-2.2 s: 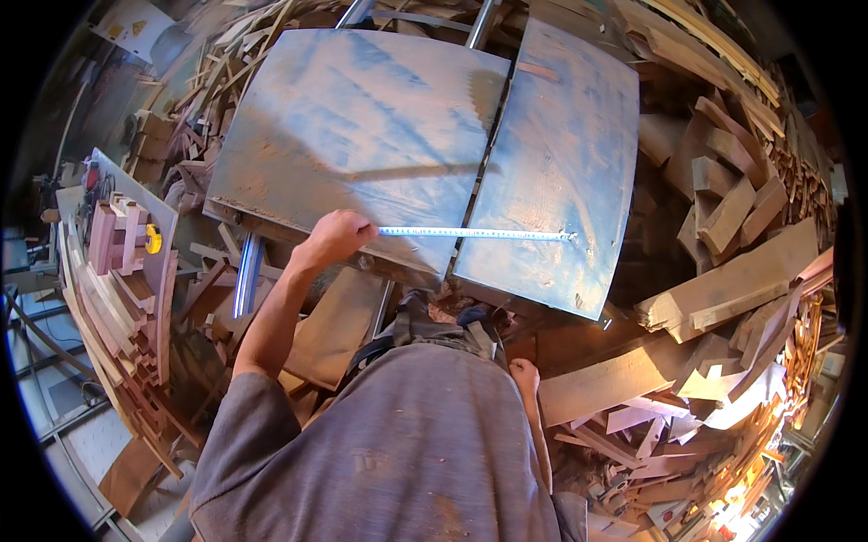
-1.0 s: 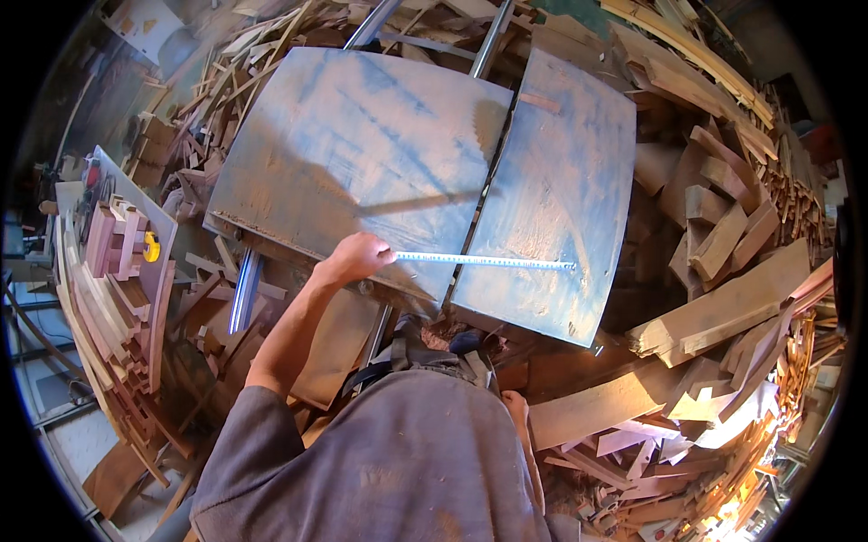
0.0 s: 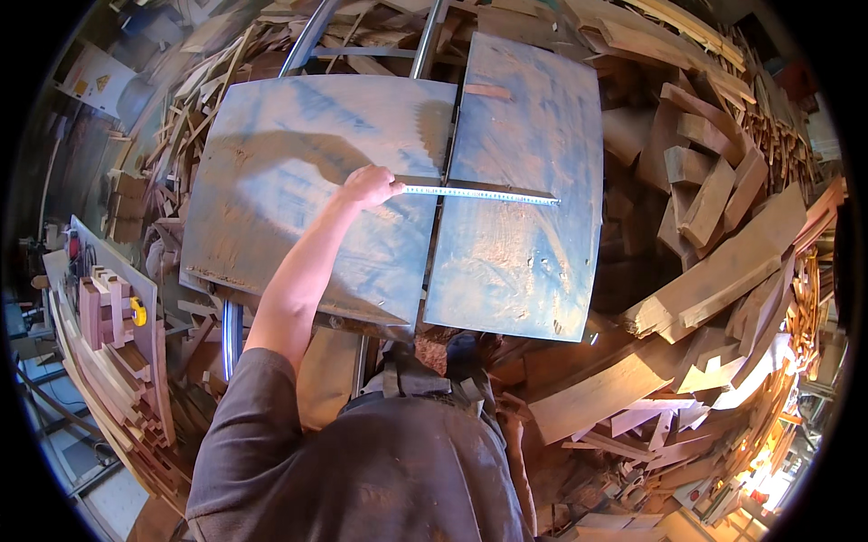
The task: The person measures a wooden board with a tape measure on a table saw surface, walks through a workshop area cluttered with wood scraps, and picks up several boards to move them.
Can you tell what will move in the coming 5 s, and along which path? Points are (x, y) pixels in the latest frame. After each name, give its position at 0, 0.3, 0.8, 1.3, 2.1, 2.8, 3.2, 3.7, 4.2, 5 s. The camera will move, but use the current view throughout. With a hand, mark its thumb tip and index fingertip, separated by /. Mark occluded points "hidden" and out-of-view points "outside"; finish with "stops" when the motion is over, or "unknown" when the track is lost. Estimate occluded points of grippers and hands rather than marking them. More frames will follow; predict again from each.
yellow tape measure: (400, 188) (406, 182) (406, 183) (409, 184) (409, 184) (415, 185) stops
left hand: (405, 189)/(389, 197) (410, 182)/(394, 186) (411, 184)/(397, 186) (411, 184)/(398, 185) (408, 184)/(399, 184) (419, 186)/(405, 185) stops

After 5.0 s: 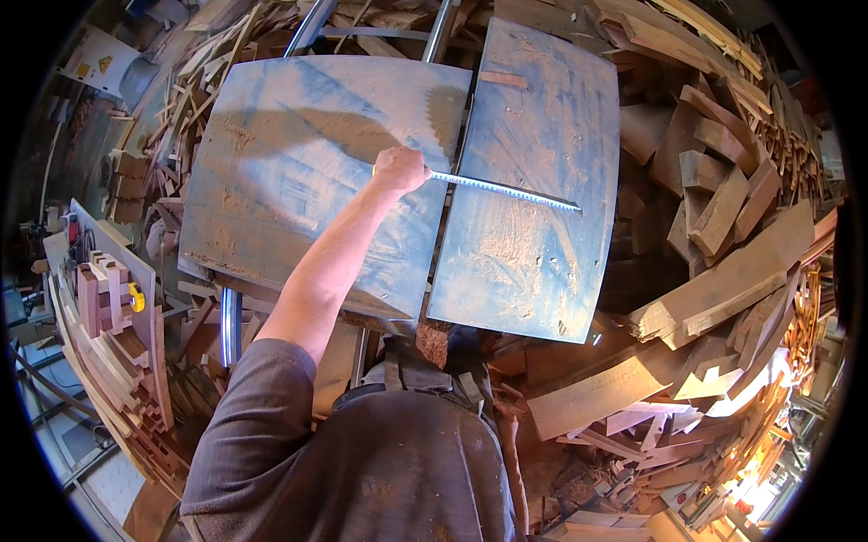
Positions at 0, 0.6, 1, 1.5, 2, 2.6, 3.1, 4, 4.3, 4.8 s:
yellow tape measure: (426, 173) (428, 174) (428, 174) (426, 173) (431, 175) (459, 274) (421, 340) (390, 297) (381, 292) (374, 318)
left hand: (430, 176)/(415, 174) (431, 176)/(415, 175) (433, 175)/(414, 176) (430, 175)/(414, 176) (432, 175)/(415, 177) (468, 274)/(453, 283) (422, 335)/(427, 339) (400, 294)/(389, 306) (395, 274)/(388, 296) (380, 293)/(385, 310)
right hand: (494, 410)/(494, 406) (495, 409)/(493, 405) (494, 410)/(492, 406) (494, 408)/(493, 406) (491, 411)/(490, 406) (490, 339)/(489, 334) (443, 320)/(442, 313) (475, 393)/(476, 377) (503, 417)/(502, 406) (424, 375)/(421, 359)

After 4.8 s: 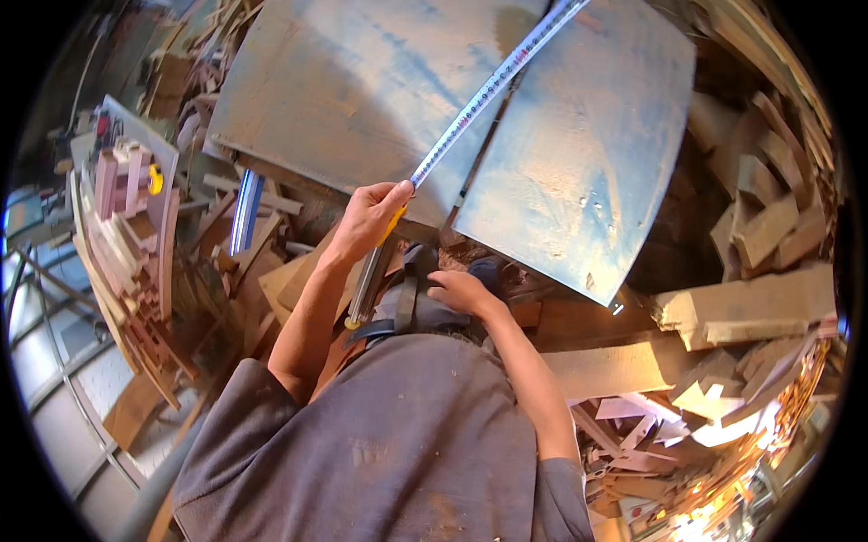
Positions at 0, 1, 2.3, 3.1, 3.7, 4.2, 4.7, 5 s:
yellow tape measure: (395, 214) (355, 277) (361, 331) (366, 381) (359, 379) (371, 392) (383, 436) (388, 439)
left hand: (407, 187)/(408, 209) (353, 254)/(366, 267) (348, 331)/(375, 329) (353, 376)/(374, 375) (352, 385)/(366, 373) (360, 399)/(373, 381) (373, 443)/(384, 426) (384, 444)/(392, 432)
right hand: (435, 295)/(435, 278) (400, 319)/(409, 312) (474, 279)/(469, 271) (406, 277)/(414, 277) (390, 235)/(401, 249) (379, 210)/(390, 226) (407, 280)/(420, 281) (428, 315)/(435, 311)

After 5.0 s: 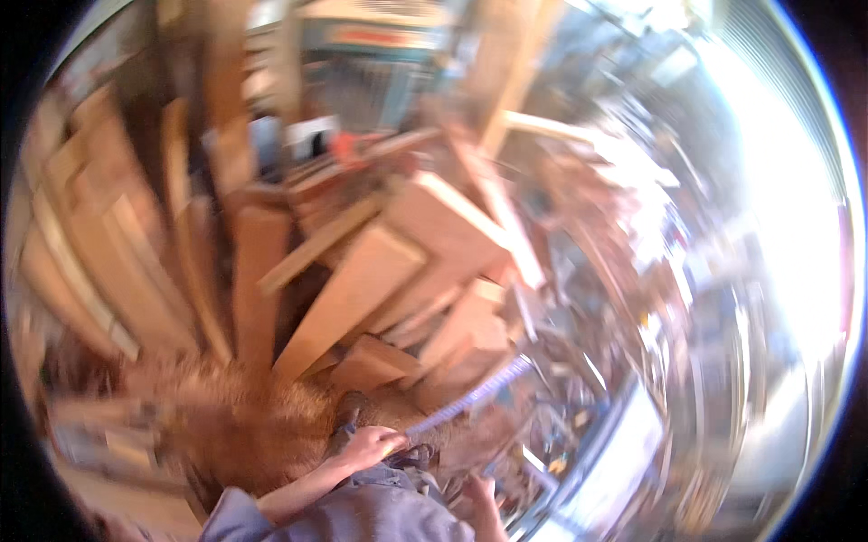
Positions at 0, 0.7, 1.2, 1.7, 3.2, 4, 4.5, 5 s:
yellow tape measure: (397, 438) (412, 451) (470, 483) (498, 484) (523, 488) (525, 500) (522, 518) (517, 512)
left hand: (404, 440)/(401, 441) (427, 448)/(407, 454) (484, 483)/(469, 483) (506, 488)/(489, 487) (527, 494)/(514, 486) (527, 505)/(516, 498) (524, 523)/(513, 516) (522, 516)/(510, 511)
right hand: (471, 475)/(468, 477) (416, 515)/(413, 514) (457, 502)/(453, 498) (450, 512)/(448, 508) (390, 514)/(385, 511) (380, 516)/(375, 513) (385, 518)/(380, 515) (412, 532)/(408, 531)

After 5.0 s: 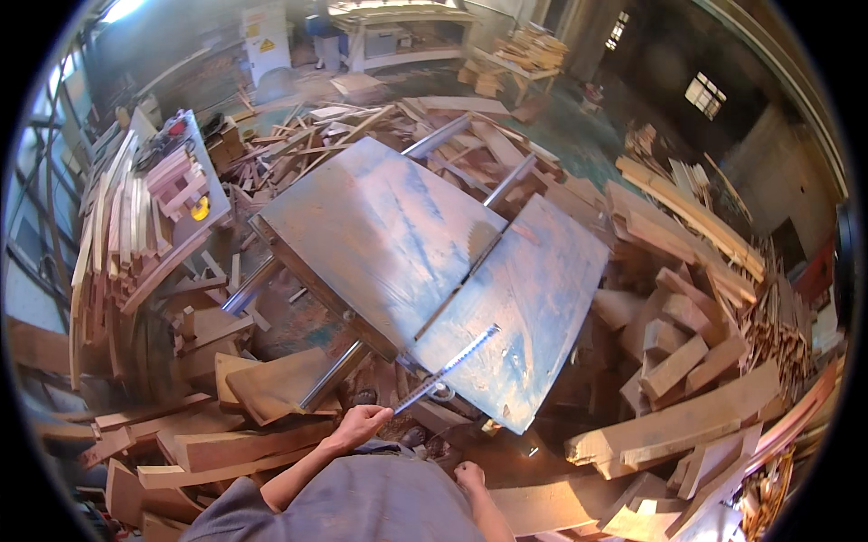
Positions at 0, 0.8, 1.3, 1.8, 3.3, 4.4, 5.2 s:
yellow tape measure: (388, 416) (345, 351) (393, 316) (428, 284) (409, 282) (388, 391) (412, 495)
left hand: (392, 413)/(388, 421) (348, 351)/(345, 359) (396, 318)/(384, 319) (431, 287)/(419, 288) (415, 284)/(400, 284) (419, 372)/(416, 381) (424, 509)/(431, 496)
right hand: (459, 471)/(459, 472) (429, 460)/(431, 459) (421, 476)/(422, 477) (429, 491)/(430, 490) (407, 485)/(404, 488) (350, 500)/(346, 497) (350, 532)/(349, 530)

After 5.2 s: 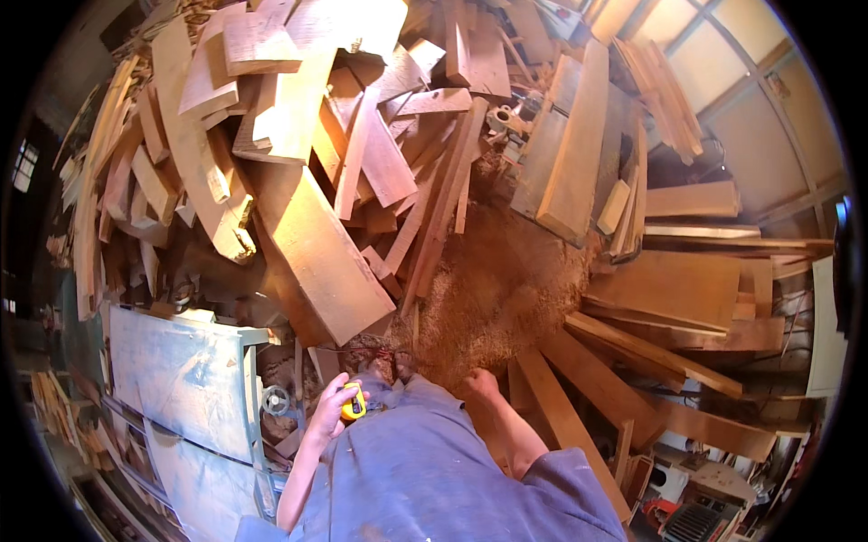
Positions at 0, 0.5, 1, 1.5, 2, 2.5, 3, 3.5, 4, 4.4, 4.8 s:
yellow tape measure: (353, 402) (350, 382) (342, 355) (408, 336) (517, 319) (520, 317) (557, 238) (570, 178) (570, 175) (594, 200) (594, 200)
left hand: (355, 389)/(350, 376) (355, 371)/(352, 359) (344, 332)/(350, 338) (410, 319)/(408, 316) (510, 305)/(504, 308) (522, 309)/(510, 302) (549, 246)/(543, 232) (561, 183)/(567, 166) (564, 182)/(571, 161) (565, 302)/(580, 287) (552, 349)/(565, 342)
right hand: (468, 381)/(470, 379) (450, 431)/(450, 429) (458, 422)/(453, 425) (459, 415)/(452, 418) (477, 412)/(470, 414) (470, 419)/(462, 414) (456, 408)/(456, 405) (440, 392)/(438, 390) (486, 478)/(488, 481) outside (506, 534)/outside

